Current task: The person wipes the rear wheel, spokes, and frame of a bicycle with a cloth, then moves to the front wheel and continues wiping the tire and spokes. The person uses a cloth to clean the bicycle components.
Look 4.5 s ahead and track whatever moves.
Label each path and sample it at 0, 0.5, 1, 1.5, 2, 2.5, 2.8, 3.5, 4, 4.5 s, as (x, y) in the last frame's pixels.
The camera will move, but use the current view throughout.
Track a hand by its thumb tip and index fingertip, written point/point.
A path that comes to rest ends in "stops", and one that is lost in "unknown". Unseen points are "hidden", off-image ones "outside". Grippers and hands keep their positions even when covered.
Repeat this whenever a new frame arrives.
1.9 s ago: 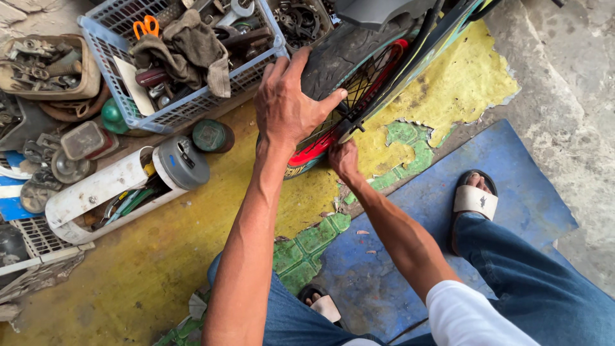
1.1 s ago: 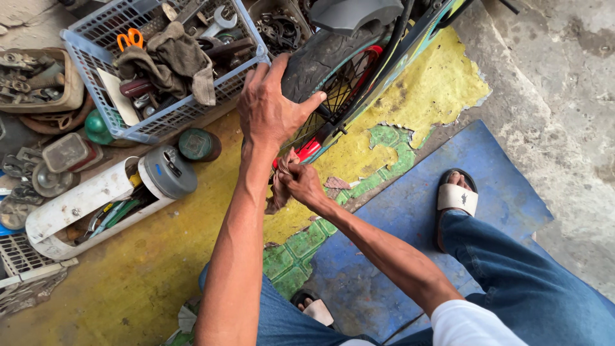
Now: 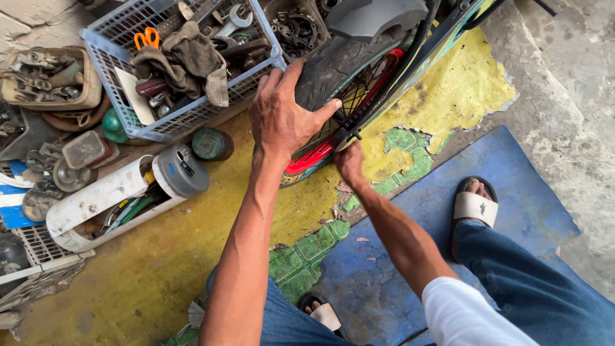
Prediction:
brown cleaning cloth: (340, 152) (298, 183) (404, 78) outside outside outside outside (428, 91) (389, 112) (384, 123)
small black bicycle with yellow saddle and red rims: (370, 69) (372, 65) (381, 52) (384, 36) (416, 15) outside outside (399, 33) (392, 45) (384, 53)
left hand: (338, 103)/(303, 62) (335, 100)/(305, 60) (335, 97)/(306, 60) (332, 97)/(304, 59) (347, 78)/(316, 38) (302, 117)/(271, 84) (333, 87)/(308, 49) (345, 89)/(318, 48) (347, 95)/(318, 51) (351, 98)/(320, 51)
right hand: (340, 141)/(339, 139) (302, 169)/(304, 172) (417, 63)/(419, 50) outside outside outside outside (461, 69)/(458, 65) (372, 117)/(371, 102) (359, 130)/(359, 113)

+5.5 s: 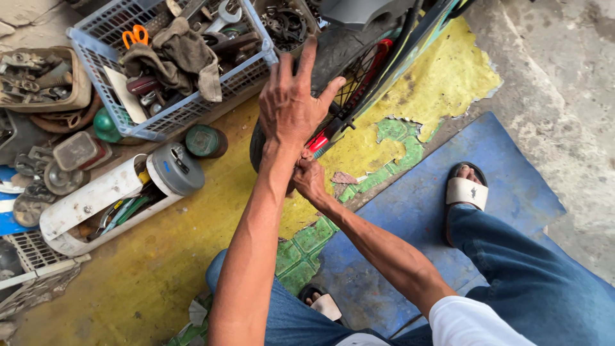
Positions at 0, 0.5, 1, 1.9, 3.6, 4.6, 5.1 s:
brown cleaning cloth: (300, 163) (295, 175) (374, 111) (300, 170) (414, 26) (376, 115) (325, 151)
small black bicycle with yellow saddle and red rims: (370, 58) (370, 59) (371, 47) (372, 47) (371, 55) (374, 44) (375, 52)
left hand: (343, 81)/(312, 38) (343, 80)/(312, 37) (344, 83)/(312, 39) (342, 82)/(312, 40) (356, 73)/(330, 23) (360, 79)/(333, 25) (358, 77)/(332, 24)
right hand: (300, 165)/(291, 162) (296, 168)/(291, 167) (364, 109)/(361, 101) (303, 163)/(299, 158) outside (357, 117)/(358, 100) (320, 141)/(323, 145)

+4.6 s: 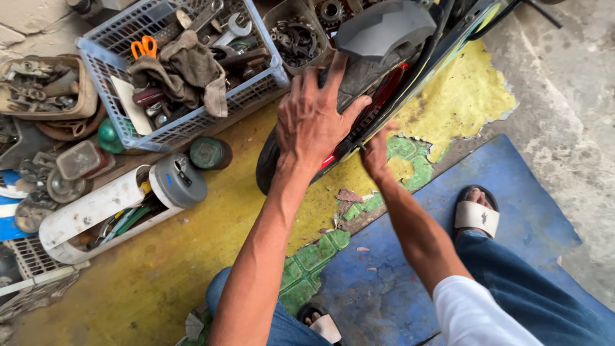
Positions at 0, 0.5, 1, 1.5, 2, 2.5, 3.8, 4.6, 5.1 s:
brown cleaning cloth: (384, 131) (331, 166) (312, 185) (319, 173) (320, 171) (315, 180) (319, 168) (335, 168) (326, 185)
small black bicycle with yellow saddle and red rims: (386, 65) (387, 74) (384, 77) (387, 80) (386, 79) (387, 76) (384, 81) (388, 79) (384, 73)
right hand: (365, 132)/(367, 115) (326, 155)/(329, 159) (303, 177)/(302, 177) (314, 174)/(316, 174) (322, 172)/(319, 168) (313, 168)/(310, 165) (323, 154)/(319, 152) (344, 158)/(343, 150) (342, 173)/(338, 163)

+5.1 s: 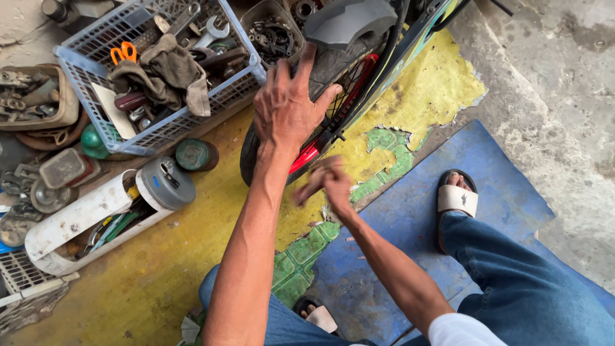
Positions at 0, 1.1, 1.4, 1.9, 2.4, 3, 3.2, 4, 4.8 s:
brown cleaning cloth: (313, 181) (384, 100) (387, 99) (393, 67) (363, 77) (398, 60) (377, 92) (331, 166) (309, 168)
right hand: (328, 168)/(324, 159) (408, 49)/(368, 73) (410, 88)/(390, 77) (398, 60)/(385, 56) (404, 55)/(376, 60) (388, 78)/(389, 63) (366, 105)/(366, 94) (302, 182)/(313, 153) (294, 172)/(300, 156)

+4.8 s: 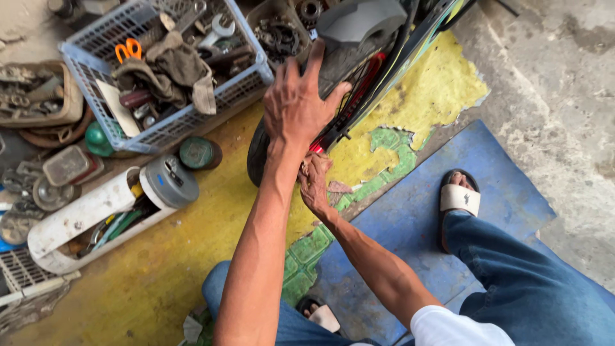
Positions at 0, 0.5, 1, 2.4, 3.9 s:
brown cleaning cloth: (311, 167) (291, 178) (314, 149) outside (300, 143)
small black bicycle with yellow saddle and red rims: (367, 62) (363, 63) (364, 53) (360, 44) (369, 32)
left hand: (348, 85)/(320, 41) (340, 87)/(313, 39) (337, 87)/(311, 40) (338, 89)/(311, 46) (334, 77)/(309, 37)
right hand: (297, 171)/(302, 155) (285, 181)/(288, 174) (327, 152)/(319, 143) outside (291, 143)/(295, 125)

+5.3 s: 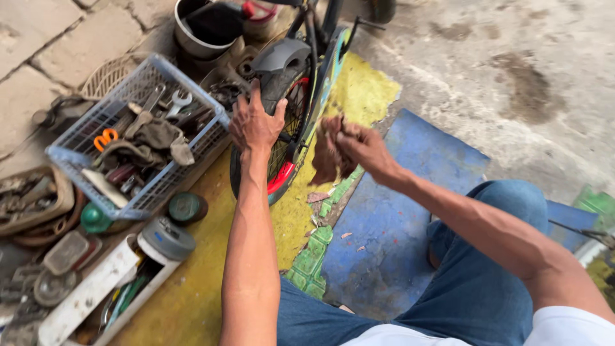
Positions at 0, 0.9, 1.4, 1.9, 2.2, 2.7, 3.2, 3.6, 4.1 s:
brown cleaning cloth: (330, 152) (398, 118) (486, 96) outside outside outside outside outside outside
small black bicycle with yellow saddle and red rims: (300, 77) (303, 53) stops
left hand: (286, 99)/(256, 76) (288, 166)/(243, 153) (456, 123)/(430, 114) outside outside outside outside outside outside
right hand: (339, 137)/(340, 143) (410, 107)/(398, 109) (489, 81)/(481, 97) outside outside outside outside outside outside

